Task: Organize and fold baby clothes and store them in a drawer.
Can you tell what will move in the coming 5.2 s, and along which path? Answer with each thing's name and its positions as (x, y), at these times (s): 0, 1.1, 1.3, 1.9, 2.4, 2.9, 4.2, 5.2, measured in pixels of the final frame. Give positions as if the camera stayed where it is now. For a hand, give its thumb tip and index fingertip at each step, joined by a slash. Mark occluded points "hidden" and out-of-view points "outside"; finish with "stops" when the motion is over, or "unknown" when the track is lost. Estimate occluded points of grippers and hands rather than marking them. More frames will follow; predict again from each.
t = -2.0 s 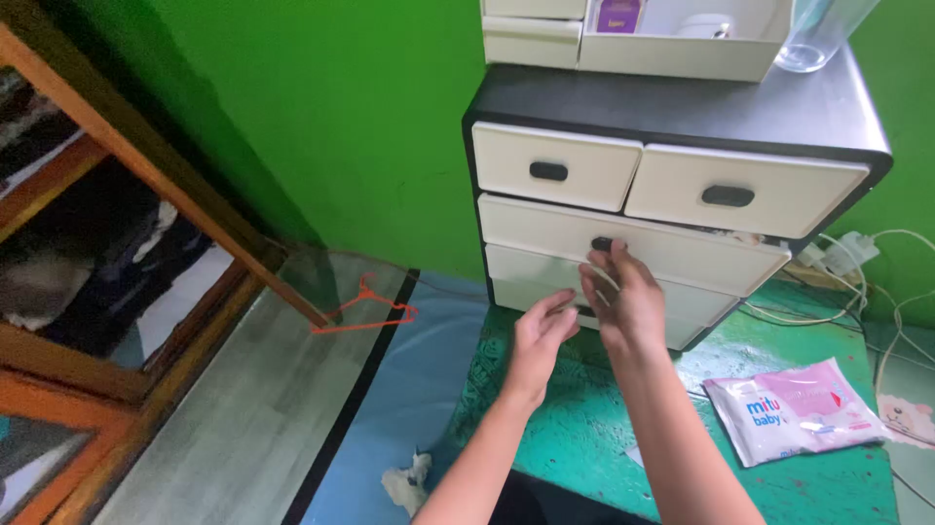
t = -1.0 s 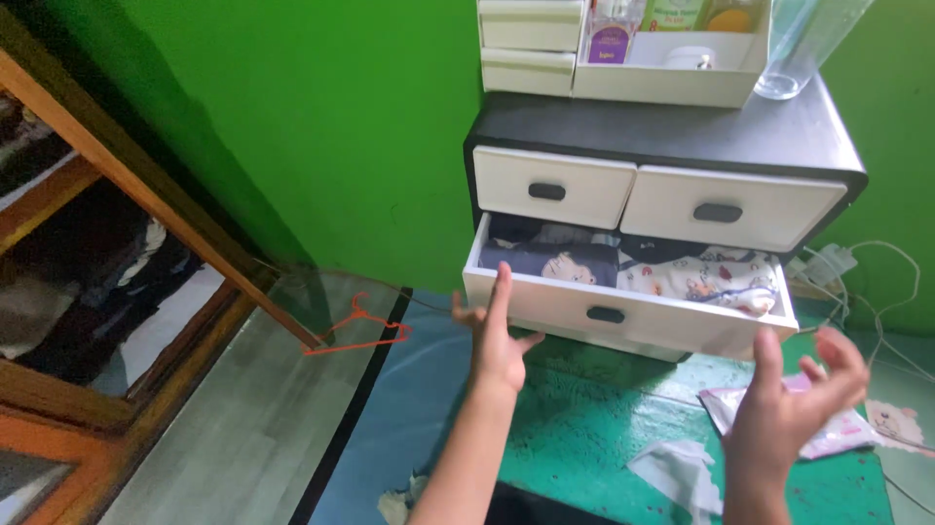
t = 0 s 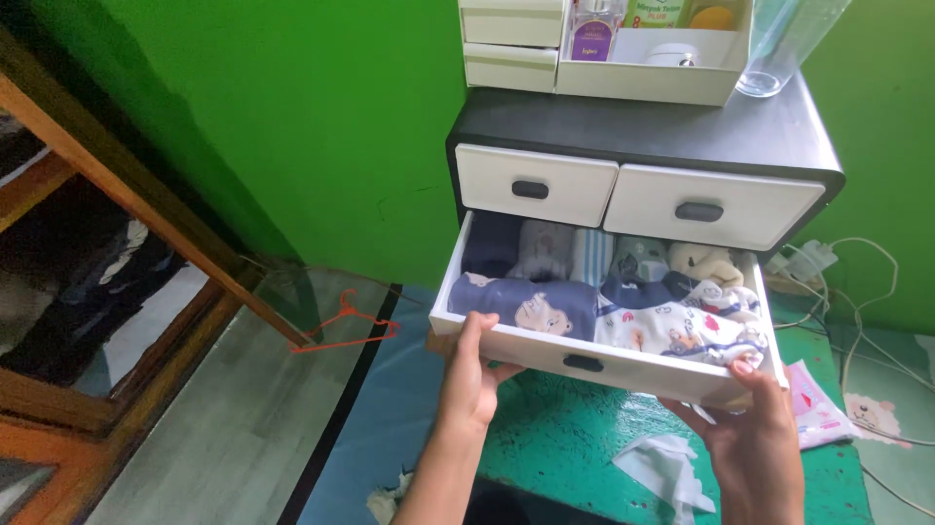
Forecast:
navy bear-print baby garment: (526, 306) (526, 306) (542, 353) (557, 312) (604, 300) (669, 515) (453, 516) (450, 500)
white patterned baby garment: (678, 321) (678, 321) (641, 369) (657, 326) (751, 267) (799, 436) (509, 467) (497, 447)
pink baby wipes pack: (815, 408) (815, 408) (815, 408) (815, 408) (815, 408) hidden (755, 364) (793, 307)
white wet wipe: (663, 472) (663, 472) (663, 472) (663, 472) (663, 472) (663, 472) (663, 472) (775, 406)
left hand: (484, 320)/(488, 316) (499, 378)/(485, 340) (540, 363)/(541, 328) (548, 351)/(548, 289) (622, 284)/(609, 258) (693, 524)/(656, 414) (428, 459)/(450, 451) (426, 452)/(469, 431)
right hand: (741, 368)/(732, 345) (719, 413)/(740, 362) (643, 405)/(654, 345) (668, 359)/(681, 322) (806, 286)/(777, 253) outside/(867, 441) (705, 378)/(775, 375) (663, 464)/(667, 439)

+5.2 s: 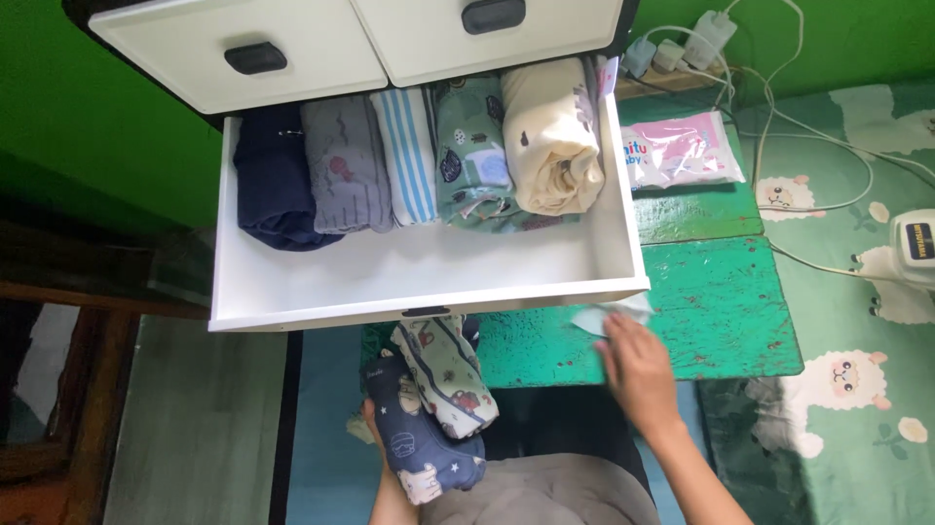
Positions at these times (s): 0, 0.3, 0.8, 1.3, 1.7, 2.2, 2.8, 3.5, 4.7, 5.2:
navy bear-print baby garment: (413, 435) (428, 440) (433, 440) (428, 442) (424, 435) (454, 415) (462, 397) (409, 411) (364, 436) (343, 396)
white patterned baby garment: (446, 375) (466, 380) (474, 381) (476, 384) (469, 378) (495, 365) (499, 350) (521, 345) stops
white wet wipe: (611, 315) (650, 349) (705, 275) (695, 262) (757, 292) (727, 277) (663, 327) (639, 338) (639, 341) (643, 358)
left hand: (372, 400)/(416, 367) (380, 404)/(426, 373) (386, 399)/(430, 380) (393, 399)/(409, 389) (380, 411)/(421, 389) (404, 374)/(435, 356) (409, 359)/(444, 341) (508, 344)/(458, 308) (394, 410)/(364, 392) (348, 401)/(332, 395)
right hand: (604, 351)/(605, 326) (687, 329)/(664, 314) (689, 327)/(690, 319) (659, 253)/(686, 219) (704, 288)/(722, 260) (666, 264)/(713, 232) (616, 308)/(637, 281) (608, 338)/(623, 295) (637, 354)/(656, 327) (559, 345)/(571, 328)

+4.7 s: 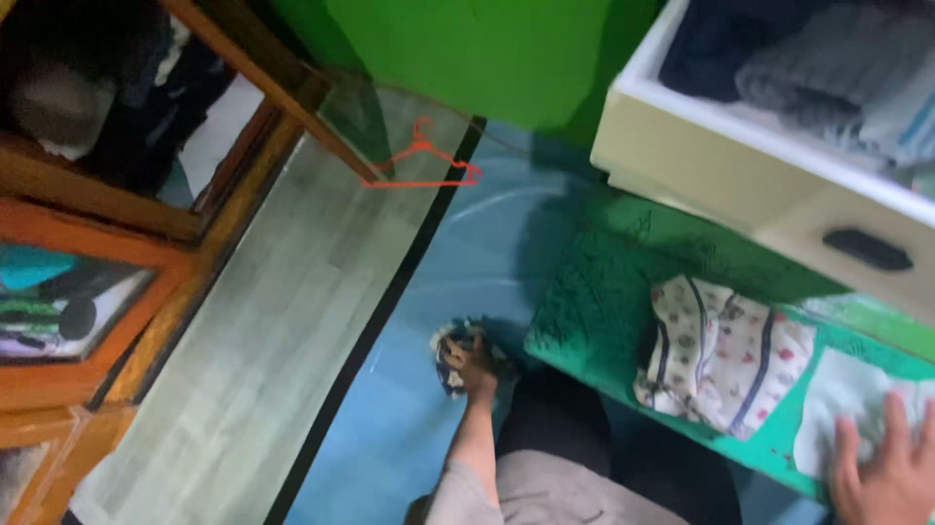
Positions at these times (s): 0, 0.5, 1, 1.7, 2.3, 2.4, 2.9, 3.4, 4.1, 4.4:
wide white drawer: (833, 204) (833, 204) (851, 197) outside stops
navy bear-print baby garment: (465, 359) (503, 324) (643, 395) (625, 406) (738, 405) (688, 402) (534, 320) (536, 315) (547, 345) (553, 344)
white patterned baby garment: (725, 357) (725, 357) (725, 357) (725, 357) (709, 326) (748, 330) (590, 241) (608, 236) (613, 281) (615, 275)
white wet wipe: (862, 416) (929, 454) (929, 454) (929, 454) (916, 409) (858, 344) (716, 307) (899, 408) (847, 430) (785, 404)
left hand: (497, 347)/(477, 318) (497, 328)/(487, 316) (590, 370)/(580, 354) (560, 373)/(562, 351) (684, 391)/(679, 348) (625, 387)/(616, 325) (465, 327)/(483, 299) (473, 328)/(490, 301) (483, 353)/(501, 324) (492, 352)/(509, 325)
right hand: (843, 426)/(895, 410) (819, 390)/(871, 384) (824, 260)/(862, 249) (870, 302)/(894, 264) (832, 385)/(902, 361) (770, 333)/(807, 299) (643, 331)/(650, 291) (852, 409)/(867, 366) (902, 433)/(900, 382) (762, 443)/(770, 390)

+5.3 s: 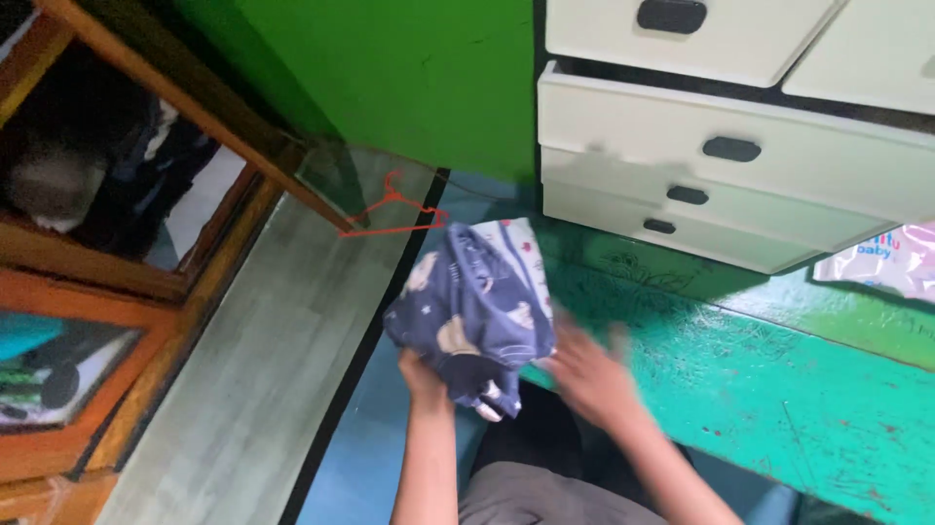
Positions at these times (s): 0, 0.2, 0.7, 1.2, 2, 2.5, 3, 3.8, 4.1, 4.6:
navy bear-print baby garment: (467, 318) (437, 328) (442, 368) (650, 325) (587, 326) (409, 316) (399, 336) (564, 251) (621, 181) (660, 156)
white patterned baby garment: (520, 258) (489, 259) (513, 291) (734, 304) (672, 272) (462, 253) (446, 272) (678, 177) (743, 126) (571, 13)
white wet wipe: (881, 359) (927, 356) (862, 296) outside (735, 390) (572, 368) (528, 321) hidden hidden hidden
left hand: (420, 328)/(434, 301) (423, 328)/(439, 301) (484, 326)/(502, 302) (602, 321)/(616, 316) (536, 333)/(556, 312) (385, 330)/(384, 321) (359, 351)/(368, 328) (537, 280)/(549, 258) (567, 230)/(579, 212) (560, 140)/(562, 79)
right hand: (565, 364)/(557, 333) (875, 364)/(915, 343) (826, 315)/(840, 278) outside (615, 395)/(627, 342) (604, 360)/(568, 346) (540, 355)/(529, 326) (904, 68)/(833, 61) outside outside

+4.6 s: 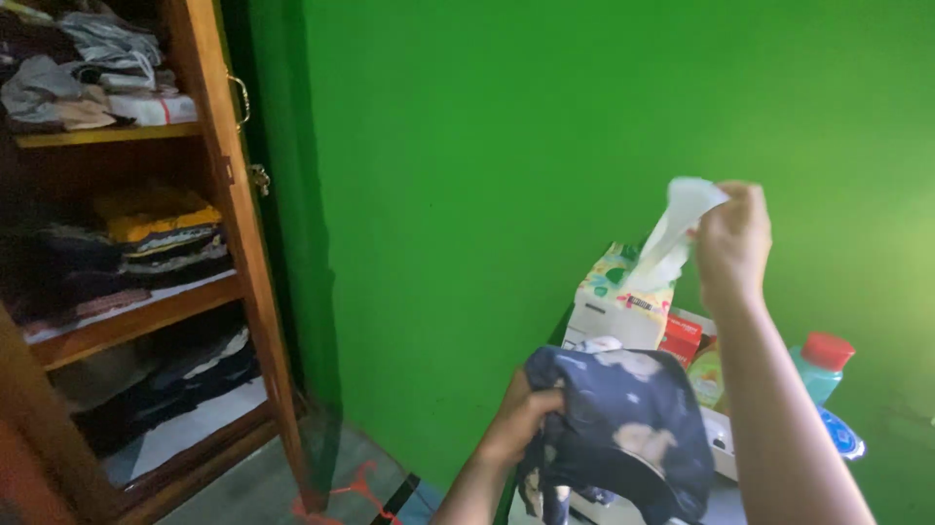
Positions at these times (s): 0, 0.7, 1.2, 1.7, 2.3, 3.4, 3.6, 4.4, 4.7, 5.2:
navy bear-print baby garment: (617, 430) outside outside outside outside outside outside outside outside outside
white patterned baby garment: (596, 346) (588, 506) (582, 508) (600, 496) (597, 512) outside outside outside outside outside
white tissue: (672, 233) outside outside outside outside outside outside outside outside outside
left hand: (571, 396)/(580, 368) outside outside outside outside outside outside outside outside outside
right hand: (714, 206)/(719, 191) outside outside outside outside outside outside outside outside outside

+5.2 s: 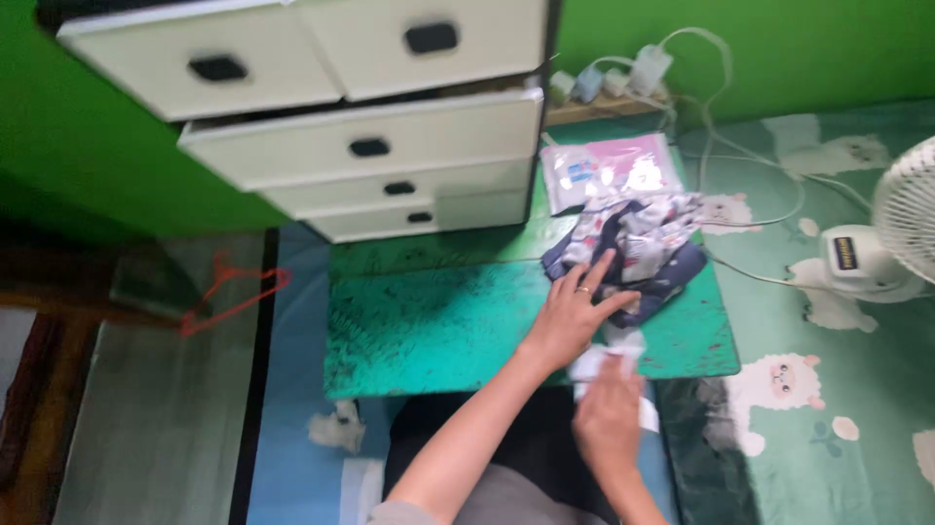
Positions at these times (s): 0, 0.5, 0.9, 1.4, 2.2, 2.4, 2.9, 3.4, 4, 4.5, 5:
wide white drawer: (370, 143) (370, 143) (370, 143) (370, 143) (370, 143) (357, 155) (326, 217) (288, 230) (322, 237) (334, 229) (346, 260)
navy bear-print baby garment: (636, 274) (580, 308) stops
white patterned baby garment: (643, 229) (617, 257) stops
white tissue: (611, 367) (382, 326) (351, 406) (403, 391) (204, 464) (204, 464) (204, 464) (204, 464) hidden hidden hidden
left hand: (598, 316)/(629, 293) (376, 405)/(378, 375) (315, 399)/(323, 372) (423, 340)/(441, 328) (317, 382)/(302, 353) (359, 260)/(351, 227) (352, 227)/(344, 189) (339, 243)/(338, 219) (374, 250)/(345, 231) (363, 239)/(347, 232) (384, 276)/(363, 264)
right hand: (597, 387)/(618, 361) (391, 344)/(395, 298) (402, 371)/(377, 370) (444, 367)/(438, 357) (414, 171)/(410, 145) (410, 171)/(403, 152) (402, 238)/(394, 218) (452, 250)/(458, 213) (498, 198)/(507, 151) (463, 175)/(483, 159) (481, 216)/(496, 164)

